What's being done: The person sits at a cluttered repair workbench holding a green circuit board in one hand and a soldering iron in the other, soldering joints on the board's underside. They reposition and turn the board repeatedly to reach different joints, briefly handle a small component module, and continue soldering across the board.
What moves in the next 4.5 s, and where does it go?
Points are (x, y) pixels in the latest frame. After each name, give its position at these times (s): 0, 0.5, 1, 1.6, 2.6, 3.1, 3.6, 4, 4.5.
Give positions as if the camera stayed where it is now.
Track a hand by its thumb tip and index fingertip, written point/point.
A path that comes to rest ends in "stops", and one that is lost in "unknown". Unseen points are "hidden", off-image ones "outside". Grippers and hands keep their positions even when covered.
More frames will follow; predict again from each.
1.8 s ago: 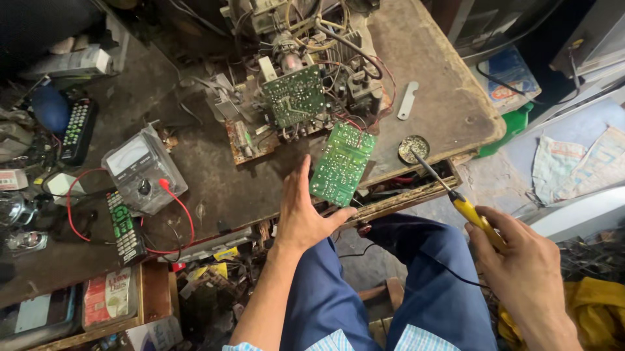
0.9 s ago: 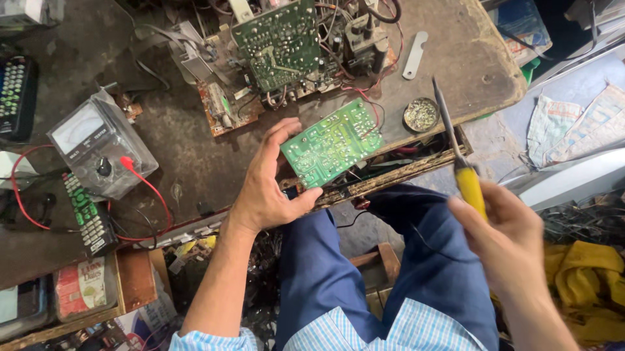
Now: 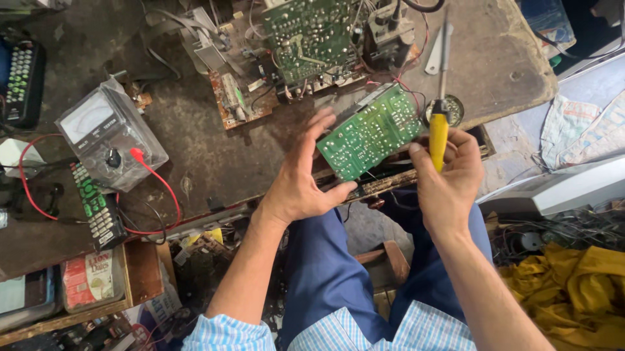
small green circuit board: (370, 133) (358, 187) (356, 260) (340, 319) outside outside outside outside outside
yellow-handled soldering iron: (438, 124) (442, 178) (446, 265) outside outside outside outside outside outside
left hand: (353, 185)/(331, 114) (345, 245)/(314, 165) (359, 301)/(310, 233) outside/(295, 296) outside/(293, 348) outside outside outside outside
right hand: (415, 144)/(437, 128) (417, 200)/(441, 185) (423, 289)/(443, 270) outside outside outside outside outside outside

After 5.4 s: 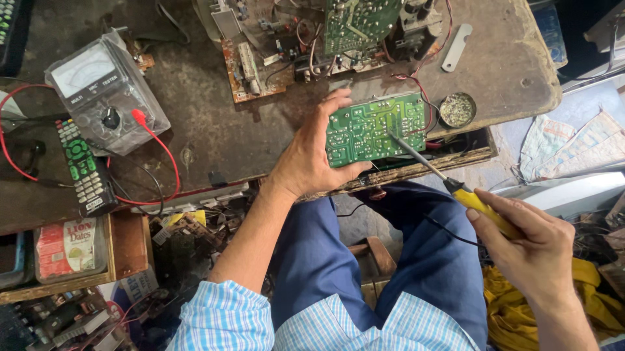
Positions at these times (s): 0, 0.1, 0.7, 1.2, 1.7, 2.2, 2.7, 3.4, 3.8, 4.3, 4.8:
small green circuit board: (376, 129) (374, 131) (375, 135) (375, 140) (380, 141) (387, 156) (395, 157) (395, 157) (392, 157) stops
yellow-handled soldering iron: (465, 197) (462, 198) (464, 202) (463, 205) (509, 225) (604, 281) (487, 267) (464, 246) (454, 245) (469, 239) (469, 221)
left hand: (367, 169)/(346, 101) (365, 171)/(346, 103) (366, 175)/(347, 108) (366, 178)/(347, 113) (371, 177)/(347, 110) (376, 189)/(352, 127) (381, 193)/(360, 132) (381, 192)/(362, 133) (378, 192)/(360, 132) (378, 190)/(356, 129) (375, 190)/(353, 130)
right hand: (472, 215)/(482, 190) (470, 216)/(479, 190) (475, 221)/(479, 194) (473, 223)/(475, 199) (524, 257)/(541, 224) (620, 349)/outside (496, 287)/(519, 272) (472, 266)/(487, 249) (458, 271)/(473, 254) (480, 259)/(493, 246) (487, 243)/(487, 222)

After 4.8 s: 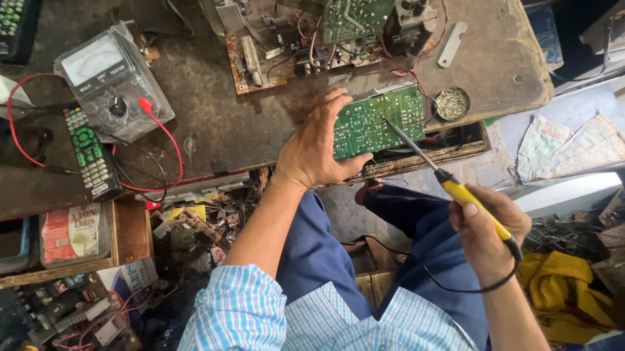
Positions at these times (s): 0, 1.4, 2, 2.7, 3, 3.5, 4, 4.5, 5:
yellow-handled soldering iron: (454, 188) (457, 232) (441, 223) (438, 225) (442, 225) (475, 215) (504, 159) (511, 192) (490, 198)
right hand: (470, 207)/(471, 189) (460, 251)/(474, 237) (443, 247)/(454, 227) (436, 247)/(446, 230) (438, 248)/(450, 233) (475, 229)/(491, 219) (520, 169)/(518, 164) (532, 206)/(528, 196) (509, 208)/(506, 202)

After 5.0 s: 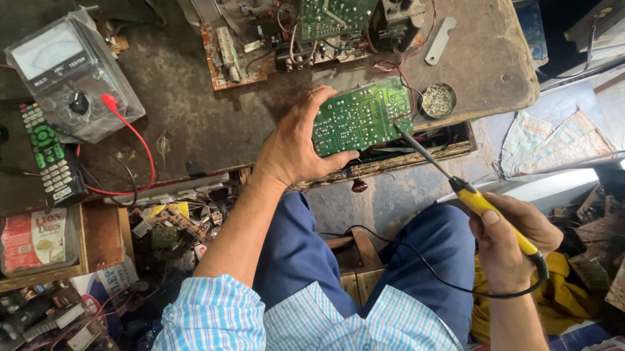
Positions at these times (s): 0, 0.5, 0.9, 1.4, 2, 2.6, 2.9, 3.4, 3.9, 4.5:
yellow-handled soldering iron: (472, 199) (478, 191) (482, 190) (453, 209) (429, 212) (421, 210) (420, 208) (482, 199) (478, 152) (464, 194)
right hand: (491, 209)/(488, 202) (500, 206)/(494, 195) (505, 201)/(497, 194) (464, 226)/(471, 217) (428, 233)/(439, 218) (422, 230)/(433, 215) (420, 228)/(431, 214) (489, 211)/(495, 204) (496, 164)/(490, 155) (484, 209)/(480, 200)

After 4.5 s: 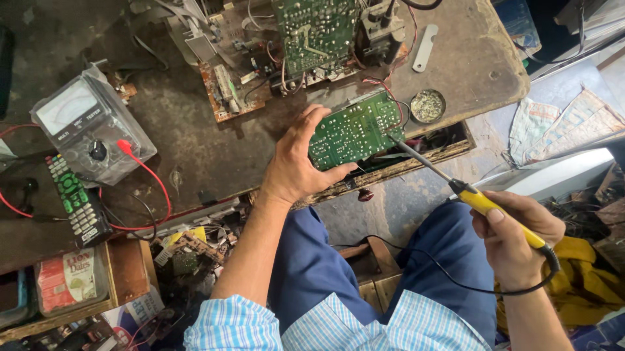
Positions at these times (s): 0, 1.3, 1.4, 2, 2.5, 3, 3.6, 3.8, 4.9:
yellow-handled soldering iron: (473, 198) (467, 203) (468, 204) (455, 219) (447, 221) (436, 225) (469, 223) (469, 221) (493, 183)
right hand: (495, 212)/(490, 202) (488, 216)/(481, 206) (487, 215)/(480, 205) (463, 237)/(473, 225) (453, 238)/(464, 225) (436, 243)/(448, 231) (482, 241)/(488, 232) (485, 236)/(488, 226) (520, 190)/(507, 182)

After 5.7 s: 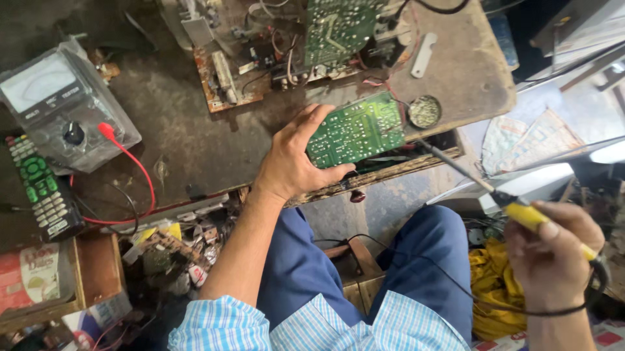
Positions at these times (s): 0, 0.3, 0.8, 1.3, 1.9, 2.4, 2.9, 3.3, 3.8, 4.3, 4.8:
small green circuit board: (355, 132) (346, 138) (319, 122) (350, 107) (393, 75) (374, 93) (374, 106) (373, 95) (378, 97) (375, 99) (372, 99)
yellow-handled soldering iron: (519, 212) (488, 273) (435, 316) (463, 241) (498, 211) (476, 233) (482, 222) (490, 196) (492, 180) (482, 170) (484, 166)
left hand: (349, 167)/(329, 104) (341, 170)/(321, 111) (321, 152)/(300, 101) (350, 144)/(322, 87) (401, 72)/(379, 57) (403, 68)/(388, 69) (387, 79)/(379, 77) (389, 78)/(373, 45) (402, 75)/(397, 63) (403, 76)/(393, 72) (401, 76)/(391, 72)
right hand: (544, 229)/(540, 214) (507, 298)/(509, 283) (437, 348)/(451, 333) (475, 262)/(484, 245) (505, 228)/(513, 209) (487, 250)/(493, 234) (493, 242)/(501, 228) (499, 213)/(510, 200) (498, 205)/(509, 184) (488, 198)/(502, 173) (494, 194)/(505, 169)

